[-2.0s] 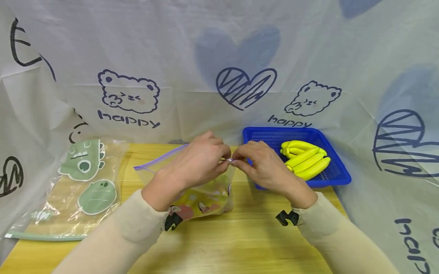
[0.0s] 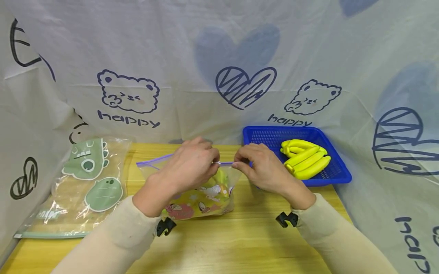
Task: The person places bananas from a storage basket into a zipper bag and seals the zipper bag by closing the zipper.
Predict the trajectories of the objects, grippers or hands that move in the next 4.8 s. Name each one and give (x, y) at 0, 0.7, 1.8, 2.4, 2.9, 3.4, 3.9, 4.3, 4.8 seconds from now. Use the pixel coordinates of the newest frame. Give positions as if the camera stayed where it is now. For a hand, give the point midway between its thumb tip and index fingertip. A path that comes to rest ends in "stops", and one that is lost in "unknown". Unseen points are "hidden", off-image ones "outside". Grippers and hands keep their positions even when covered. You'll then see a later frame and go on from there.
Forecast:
clear zipper bag with pink cartoon print and purple zip: (201, 195) (200, 193) (208, 185) (211, 177) (212, 170) (215, 168) (212, 163) (213, 162) (216, 158)
left hand: (215, 162) (210, 163) (174, 159) (170, 148) (188, 145) (200, 165) (203, 172) (205, 172) (210, 168)
right hand: (232, 163) (236, 162) (252, 158) (252, 148) (247, 140) (243, 143) (220, 158) (216, 169) (216, 169)

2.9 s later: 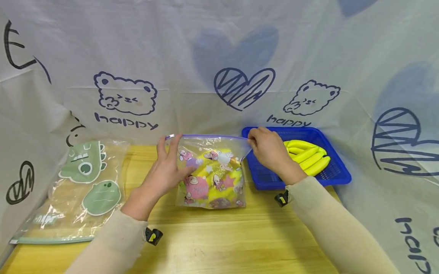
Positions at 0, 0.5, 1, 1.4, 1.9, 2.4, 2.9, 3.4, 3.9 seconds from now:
clear zipper bag with pink cartoon print and purple zip: (211, 172) (215, 170) (211, 165) (212, 163) (215, 160) stops
left hand: (187, 147) (198, 167) (202, 174) (204, 174) (209, 169) (194, 171) (155, 172) (124, 178) (130, 188)
right hand: (246, 141) (242, 144) (219, 160) (215, 171) (215, 171) (215, 169) (216, 166) (217, 168) (216, 171)

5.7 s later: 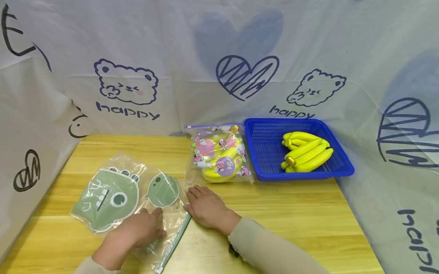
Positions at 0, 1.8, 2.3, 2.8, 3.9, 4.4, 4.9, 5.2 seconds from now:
clear zipper bag with green dinosaur print: (134, 205) (158, 182) (178, 185) (180, 187) (195, 193) stops
left hand: (164, 216) (147, 173) (167, 165) (165, 156) (186, 161) (187, 163) stops
right hand: (187, 197) (198, 170) (216, 166) (230, 173) (232, 162) (232, 161) (251, 149) (278, 153)

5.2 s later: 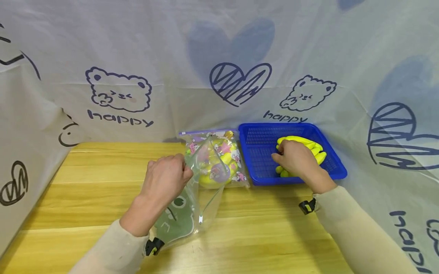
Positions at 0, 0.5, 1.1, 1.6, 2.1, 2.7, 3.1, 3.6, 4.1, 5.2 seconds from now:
clear zipper bag with green dinosaur print: (189, 199) (189, 201) (190, 200) (191, 200) (191, 200) (190, 200) (191, 200) (190, 199) (190, 199) (180, 212)
large bunch of yellow bananas: (315, 158) (278, 166) (265, 155) (265, 154) (265, 156) (267, 157) (268, 156) (269, 149) (262, 155) (232, 197)
left hand: (181, 172) (180, 173) (181, 174) (181, 174) (180, 174) (180, 174) (181, 175) (181, 174) (184, 173) (193, 176)
right hand: (273, 158) (273, 155) (261, 155) (259, 161) (265, 160) (266, 153) (266, 152) (268, 150) (261, 151) (218, 183)

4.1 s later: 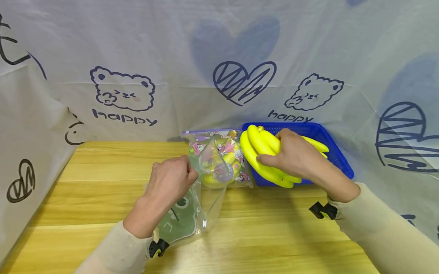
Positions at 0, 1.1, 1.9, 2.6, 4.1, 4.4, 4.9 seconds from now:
clear zipper bag with green dinosaur print: (193, 199) (182, 212) (158, 183) (172, 167) (177, 164) (177, 163) (173, 166)
large bunch of yellow bananas: (265, 158) (230, 196) (219, 198) (209, 177) (198, 166) stops
left hand: (187, 173) (195, 176) (193, 172) (190, 181) (191, 189) (193, 197) (196, 199)
right hand: (264, 151) (221, 183) (209, 187) (205, 168) (201, 164) (198, 161) (196, 162)

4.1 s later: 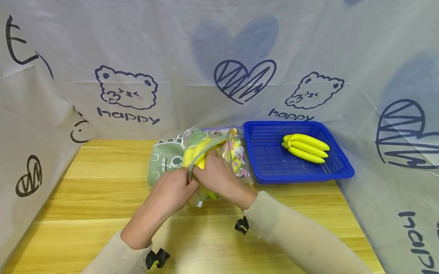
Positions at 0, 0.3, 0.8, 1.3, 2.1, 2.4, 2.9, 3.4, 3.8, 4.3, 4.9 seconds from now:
clear zipper bag with green dinosaur print: (178, 161) (178, 159) (175, 162) (187, 186) (187, 208) (187, 210) (188, 209) (187, 197) (194, 197) stops
large bunch of yellow bananas: (199, 162) (198, 163) (197, 164) (194, 166) (196, 192) (199, 196) (199, 196) (193, 184) (200, 192) (204, 194) (204, 194)
left hand: (191, 185) (193, 193) (196, 194) (181, 175) (174, 170) (172, 175) (172, 179) (161, 156) (169, 169) (176, 168) (178, 169)
right hand: (202, 161) (199, 158) (197, 159) (197, 168) (199, 196) (213, 181) (224, 178) (224, 155) (226, 157) (232, 156) (253, 146)

